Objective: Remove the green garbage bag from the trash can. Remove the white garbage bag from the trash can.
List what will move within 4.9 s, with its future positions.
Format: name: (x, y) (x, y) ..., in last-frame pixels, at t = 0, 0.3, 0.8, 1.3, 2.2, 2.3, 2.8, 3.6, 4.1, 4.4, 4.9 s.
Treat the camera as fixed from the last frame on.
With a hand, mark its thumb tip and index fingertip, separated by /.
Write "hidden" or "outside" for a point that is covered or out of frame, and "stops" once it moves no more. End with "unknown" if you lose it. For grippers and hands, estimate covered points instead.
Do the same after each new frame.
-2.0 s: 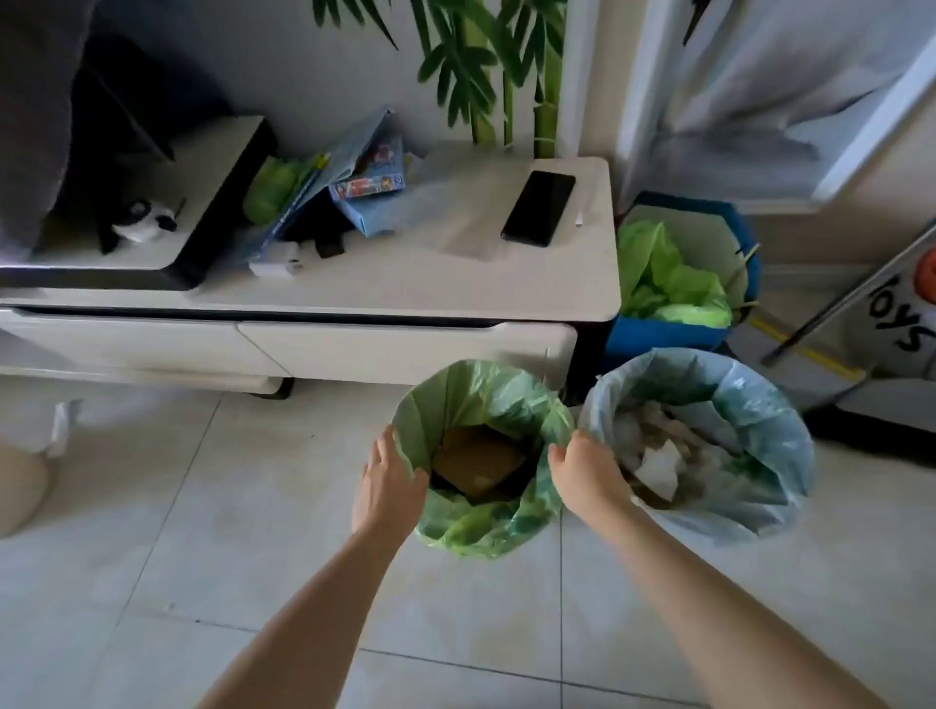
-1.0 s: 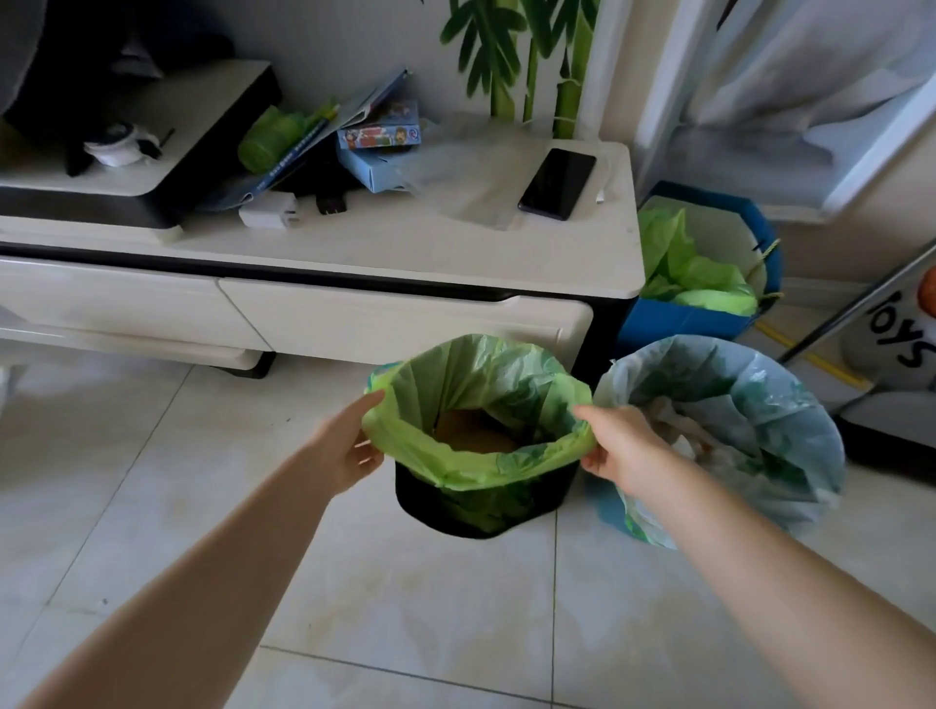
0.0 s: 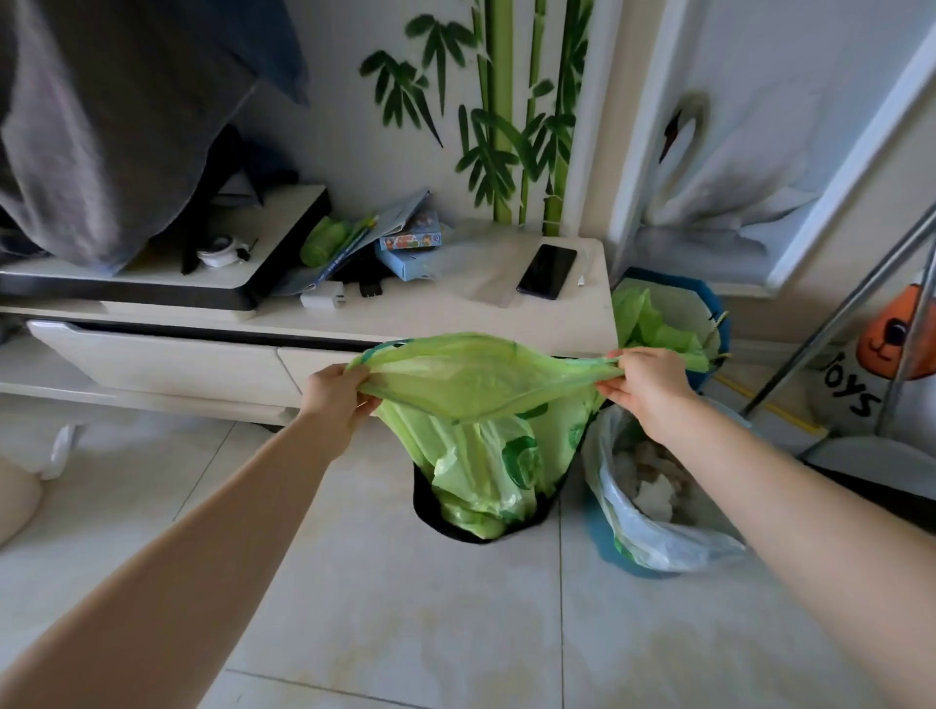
green garbage bag with lime print: (487, 431) (482, 423) (477, 406) (504, 449) (492, 620) (480, 615) (448, 617) (466, 637) stops
white garbage bag with green drawstring: (661, 494) (661, 494) (661, 494) (661, 494) (661, 494) (661, 494) (661, 494) (661, 494) (661, 494) (686, 483) (692, 475)
left hand: (365, 372)/(369, 372) (357, 358)/(362, 355) (334, 295)/(335, 292) (283, 248)/(286, 249) (395, 535)/(394, 519) (385, 538)/(391, 521) (319, 540)/(330, 519) (487, 493)/(495, 495) (606, 453)/(609, 454) (604, 427)/(585, 430) (598, 428)/(585, 424)
right hand: (622, 366)/(607, 361) (625, 357)/(609, 348) (659, 285)/(644, 274) (905, 209)/(836, 189) (646, 575)/(622, 576) (638, 593)/(613, 589) (602, 651)/(592, 656) (717, 572)/(713, 576) (800, 525)/(779, 548) (774, 501)/(761, 516) (793, 487)/(800, 492)

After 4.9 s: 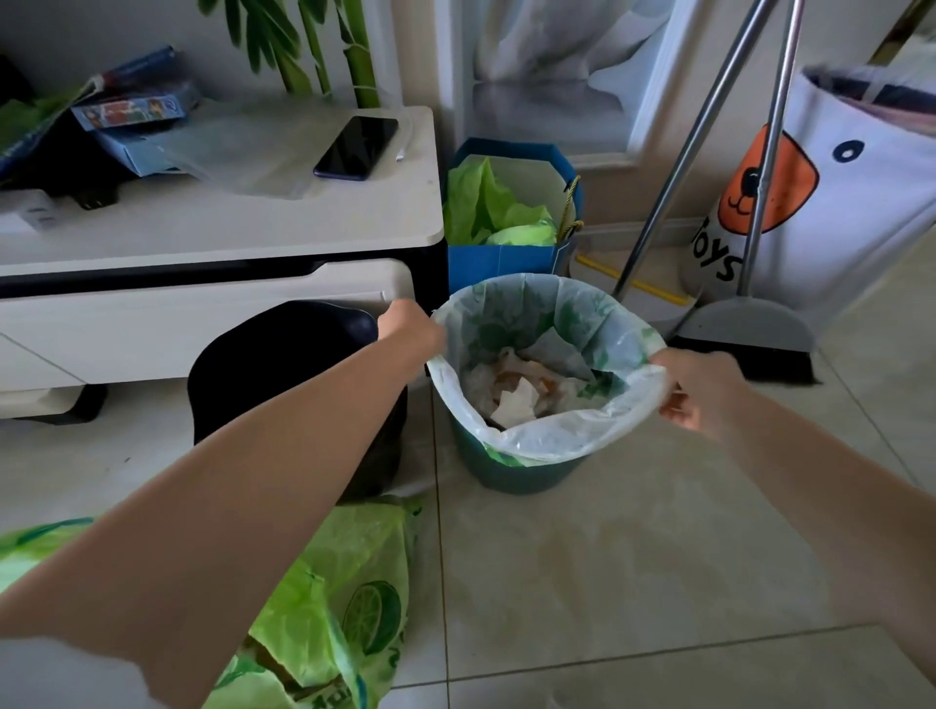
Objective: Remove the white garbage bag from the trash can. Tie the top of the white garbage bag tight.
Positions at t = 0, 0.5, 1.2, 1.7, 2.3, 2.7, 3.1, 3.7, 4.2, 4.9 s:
white garbage bag with green drawstring: (546, 368) (551, 341) (648, 203) hidden outside outside outside (542, 708) (536, 681) (528, 708)
left hand: (433, 334)/(422, 334) (423, 257)/(427, 264) outside unknown
right hand: (647, 358)/(658, 363) (665, 295)/(658, 275) outside unknown

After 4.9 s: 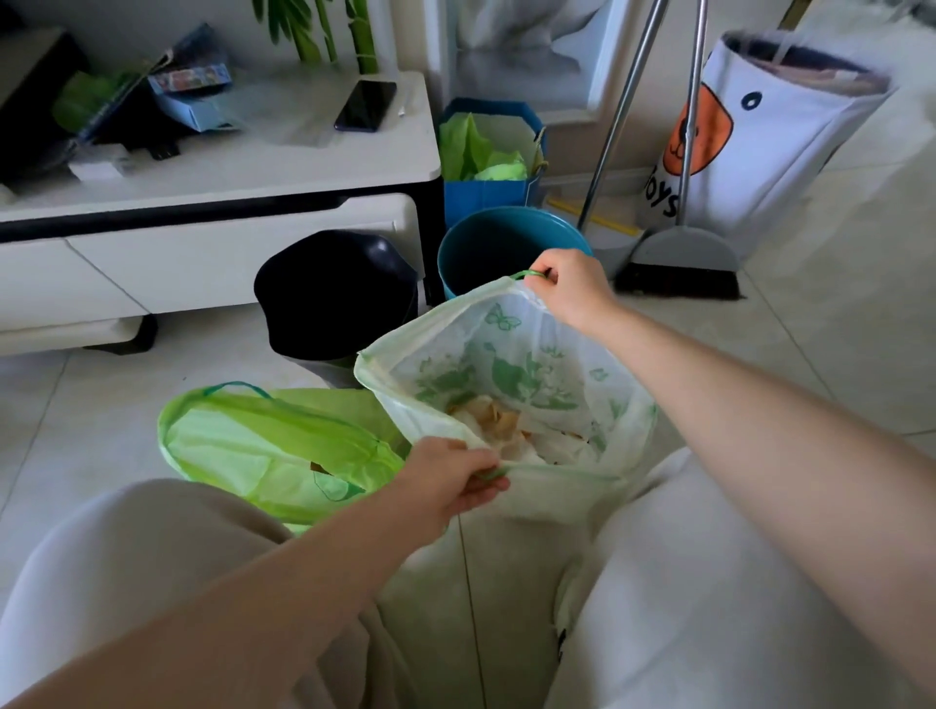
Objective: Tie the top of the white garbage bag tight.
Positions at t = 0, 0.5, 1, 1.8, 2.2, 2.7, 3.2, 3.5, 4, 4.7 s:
white garbage bag with green drawstring: (512, 398) (534, 423) (564, 462) (541, 521) (525, 507) (553, 516) (555, 515) (547, 503) (551, 508) (517, 488)
left hand: (500, 463)/(492, 465) (497, 400)/(498, 398) (523, 268)/(527, 252) (487, 239)/(539, 159) (510, 274)/(533, 184) (574, 367)/(567, 360) (547, 360)/(528, 392) (555, 374)/(541, 344) (546, 352)/(540, 357) (498, 338)/(499, 362)
right hand: (531, 277)/(535, 288) (559, 277)/(566, 294) (630, 178)/(613, 211) (551, 210)/(544, 246) (555, 238)/(560, 257) (561, 207)/(581, 232) (573, 211)/(583, 238) (579, 188)/(581, 214) (571, 184)/(563, 197) (606, 184)/(590, 192)

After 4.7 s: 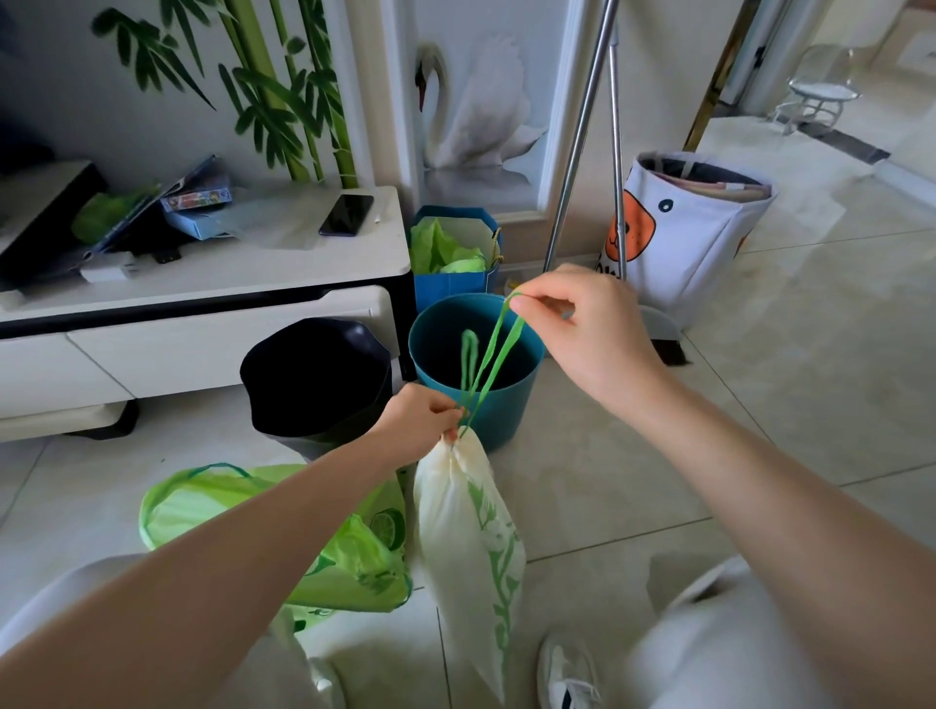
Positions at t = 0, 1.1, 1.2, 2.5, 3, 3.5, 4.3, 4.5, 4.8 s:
white garbage bag with green drawstring: (471, 544) (455, 557) (455, 558) (459, 565) (440, 559) (436, 548) (442, 549) (450, 556) (458, 550)
left hand: (456, 411)/(458, 432) (455, 415)/(465, 438) (455, 416)/(463, 434) (450, 440)/(454, 436) (443, 435)/(431, 431) (436, 434)/(441, 438) (432, 437)/(432, 436) (450, 446)/(437, 460) (389, 381)/(395, 395)
right hand: (518, 295)/(509, 299) (469, 421)/(480, 442) (458, 431)/(477, 450) (459, 440)/(451, 440) (451, 441)/(450, 447) (455, 433)/(457, 432) (535, 331)/(565, 349) (529, 344)/(552, 363) (553, 341)/(571, 357)

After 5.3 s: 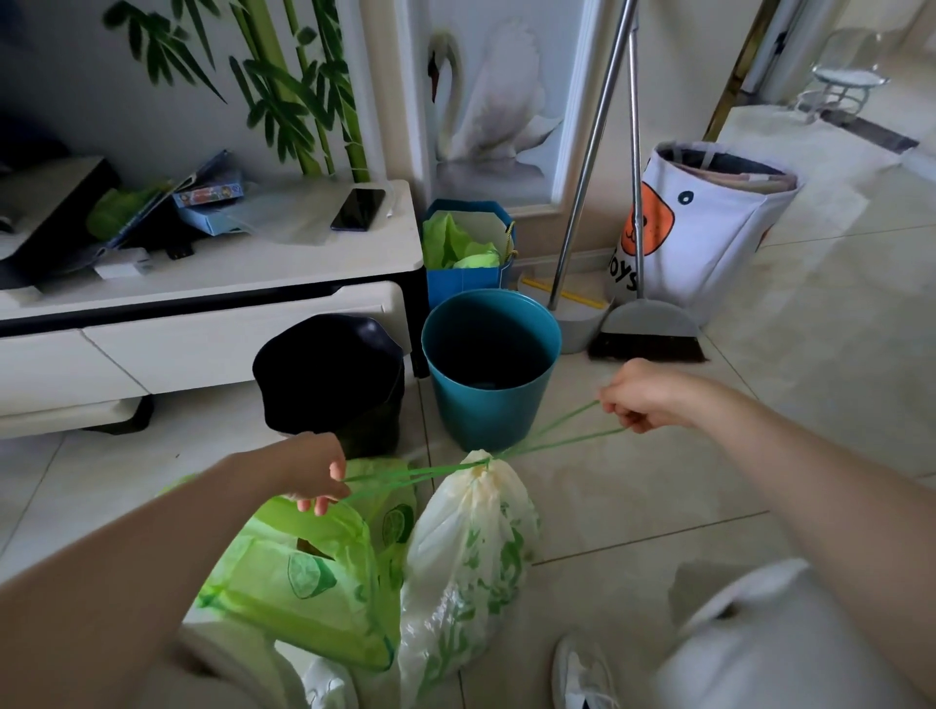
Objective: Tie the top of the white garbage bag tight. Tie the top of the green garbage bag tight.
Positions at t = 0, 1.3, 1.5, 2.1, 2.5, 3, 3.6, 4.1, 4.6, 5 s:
green garbage bag with lime print: (307, 570) (307, 570) (307, 570) (307, 570) (307, 570) (175, 573) (119, 539) (123, 541) (127, 569) (20, 635)
white garbage bag with green drawstring: (465, 563) (506, 501) stops
left hand: (346, 493)/(327, 506) (377, 400)/(375, 410) (359, 415)/(361, 416) (177, 511)/(160, 515) (194, 495)/(179, 464) (228, 498)/(228, 491) (200, 450)/(190, 475) (209, 431)/(208, 438) (189, 418)/(189, 423) (190, 396)/(194, 406)
right hand: (603, 397)/(609, 410) (589, 345)/(584, 349) (578, 346)/(571, 348) (399, 386)/(390, 393) (344, 527)/(363, 512) (390, 556)/(396, 569) (363, 504)/(375, 465) (403, 465)/(400, 464) (440, 506)/(441, 492) (373, 425)/(373, 430)

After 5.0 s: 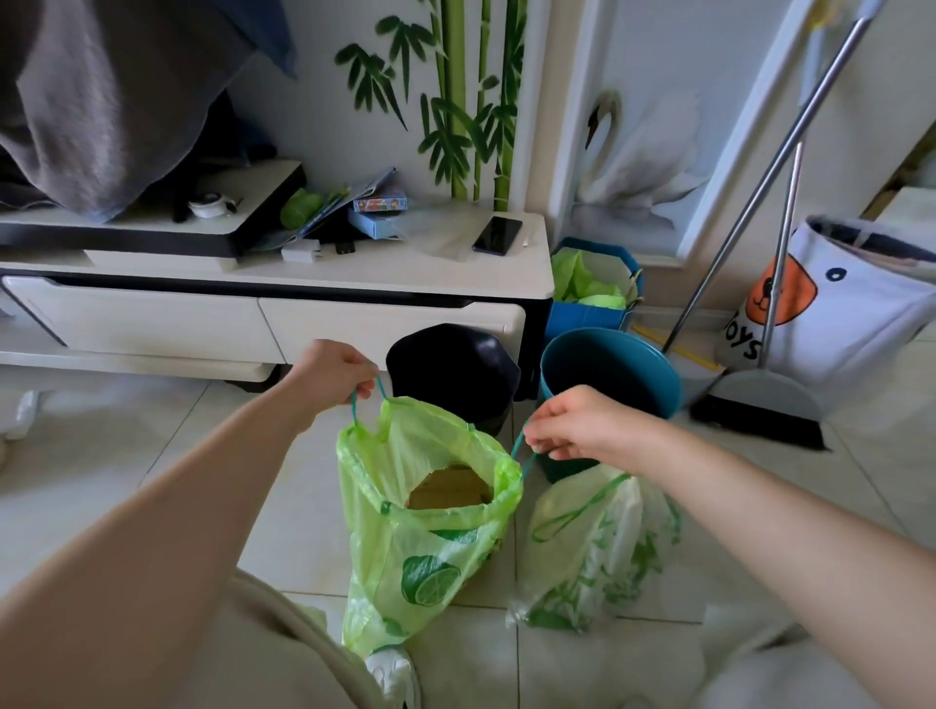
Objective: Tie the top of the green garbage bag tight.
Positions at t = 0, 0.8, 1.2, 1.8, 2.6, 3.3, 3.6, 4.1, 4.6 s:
green garbage bag with lime print: (424, 519) (470, 531) (478, 540) (507, 557) (511, 568) (486, 552) (508, 555) (484, 557) (471, 560)
left hand: (371, 372)/(373, 381) (463, 346)/(476, 345) (510, 373)/(510, 358) (547, 464)/(535, 423) (546, 446)/(531, 461) (503, 452)/(499, 430) (507, 428)/(503, 439) (489, 421)/(489, 443) (489, 425)/(479, 450)
right hand: (525, 433)/(522, 437) (520, 351)/(515, 352) (495, 367)/(499, 360) (501, 326)/(509, 274) (531, 321)/(525, 293) (547, 327)/(520, 304) (541, 307)/(535, 290) (587, 325)/(585, 320) (555, 323)/(543, 328)

